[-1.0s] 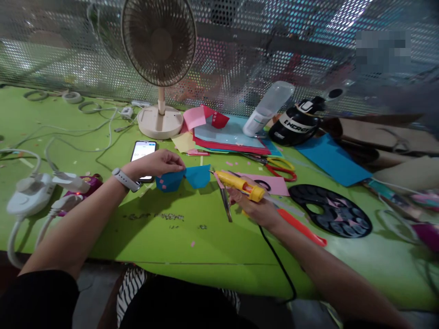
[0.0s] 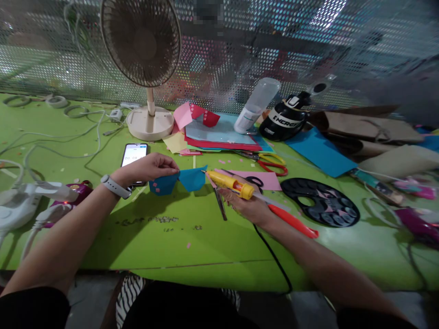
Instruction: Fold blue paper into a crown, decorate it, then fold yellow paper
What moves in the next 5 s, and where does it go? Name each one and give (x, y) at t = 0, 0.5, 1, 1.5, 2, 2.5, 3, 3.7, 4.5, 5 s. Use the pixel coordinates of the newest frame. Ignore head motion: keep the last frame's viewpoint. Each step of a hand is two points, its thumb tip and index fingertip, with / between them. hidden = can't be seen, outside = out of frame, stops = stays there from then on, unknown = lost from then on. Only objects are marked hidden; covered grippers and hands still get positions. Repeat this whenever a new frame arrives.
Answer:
yellow hot glue gun: (230, 184) (229, 183) (230, 183) (232, 185) (282, 166) (325, 192) (325, 198) stops
metal tweezers: (220, 202) (220, 202) (220, 202) (220, 202) (220, 202) (220, 202) (220, 202) (242, 200) (246, 173) (257, 157)
right hand: (218, 190)/(223, 189) (217, 190)/(222, 190) (218, 190)/(223, 190) (218, 192)/(222, 192) (255, 172)/(267, 174) (309, 198)/(324, 195) (260, 193)/(267, 199) (234, 195)/(219, 187) (228, 172)/(228, 177) (240, 153)/(239, 157)

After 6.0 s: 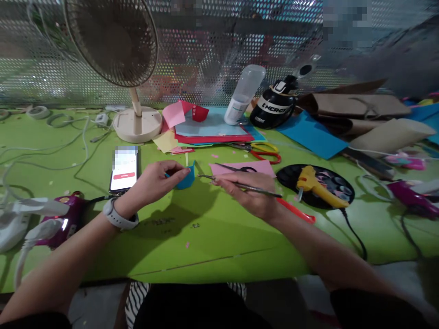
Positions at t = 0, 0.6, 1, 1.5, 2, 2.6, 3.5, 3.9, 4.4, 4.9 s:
blue paper glasses cutout: (178, 177) (177, 170) (177, 170) (177, 170) (177, 170) (177, 170) (170, 169) (180, 179) stops
metal tweezers: (241, 186) (234, 202) (243, 182) (242, 179) (240, 181) (240, 176) (235, 169) (245, 168) stops
tiny pink paper piece: hidden (193, 184) (193, 182) (193, 182) (193, 183) (195, 184) (195, 171) (200, 169) stops
left hand: (188, 172)/(186, 176) (193, 184)/(195, 187) (192, 181)/(195, 184) (194, 180)/(194, 182) (193, 181)/(196, 183) (196, 184)/(196, 187) (176, 165)/(182, 150) (192, 170)/(198, 160) stops
right hand: (218, 183)/(212, 183) (215, 198)/(204, 197) (221, 182)/(215, 179) (221, 178)/(218, 176) (220, 183)/(218, 179) (224, 173)/(223, 170) (221, 164)/(223, 162) (229, 163)/(231, 162) stops

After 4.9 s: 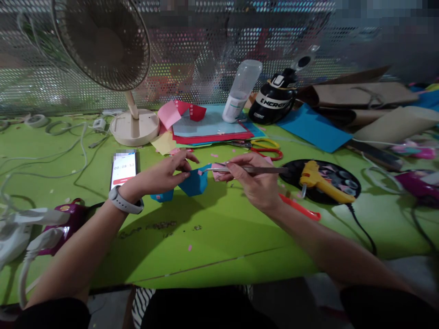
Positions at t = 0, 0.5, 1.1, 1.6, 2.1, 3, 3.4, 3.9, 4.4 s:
blue paper glasses cutout: (179, 185) (180, 185) (179, 188) (179, 188) (181, 186) (181, 188) (181, 188) (181, 192) (189, 196)
metal tweezers: (245, 169) (246, 171) (244, 174) (243, 174) (249, 171) (251, 171) (250, 171) (252, 175) (234, 183)
tiny pink paper piece: (200, 173) (200, 173) (200, 174) (200, 174) (202, 171) (202, 175) (202, 176) (204, 181) (206, 185)
left hand: (191, 176)/(198, 164) (191, 176)/(200, 165) (193, 177)/(200, 165) (193, 177)/(200, 165) (194, 175)/(201, 164) (194, 178)/(202, 169) (194, 179)/(202, 169) (194, 184)/(202, 171) (207, 190)/(207, 179)
right hand: (227, 164)/(230, 164) (228, 165)/(230, 166) (227, 166)/(232, 166) (228, 166)/(232, 166) (229, 164)/(231, 163) (228, 165)/(230, 164) (228, 166)/(230, 165) (225, 167)/(218, 166) (210, 188)/(206, 179)

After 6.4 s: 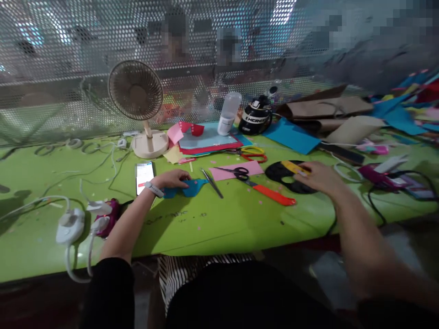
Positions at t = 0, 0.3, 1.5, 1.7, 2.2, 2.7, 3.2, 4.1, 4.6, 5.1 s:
yellow hot glue gun: (296, 169) (255, 171) (221, 183) (220, 186) (217, 187) (215, 190) (215, 190) (215, 190) (215, 190) (243, 185)
right hand: (294, 175)/(293, 173) (248, 179)/(246, 181) (215, 192)/(219, 188) (213, 192)/(221, 190) (211, 194)/(220, 192) (210, 195)/(221, 195) stops

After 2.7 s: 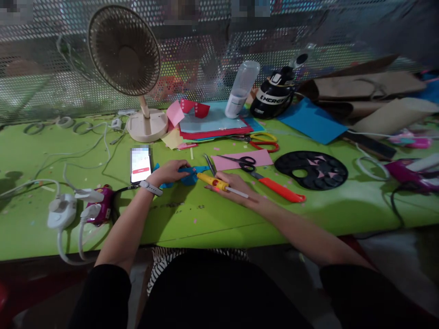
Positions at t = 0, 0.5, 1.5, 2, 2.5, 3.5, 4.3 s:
yellow hot glue gun: (214, 183) (214, 183) (214, 182) (214, 182) (245, 177) (312, 167) (312, 167)
metal tweezers: (210, 164) (210, 164) (210, 164) (210, 164) (210, 164) (216, 169) (223, 148)

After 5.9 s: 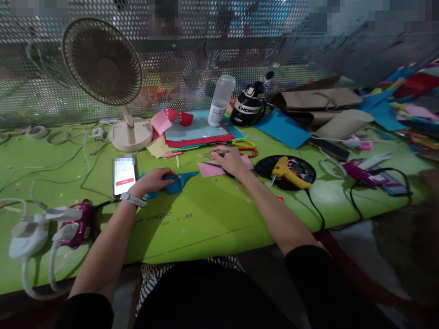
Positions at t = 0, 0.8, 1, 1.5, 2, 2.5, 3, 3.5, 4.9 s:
metal tweezers: (218, 153) (218, 153) (220, 152) (222, 151) (206, 177) (204, 177) stops
right hand: (212, 153)/(210, 154) (212, 154)/(210, 155) (214, 152)/(211, 154) (211, 151)/(210, 152) (197, 179)/(196, 179) (196, 179)/(193, 179) stops

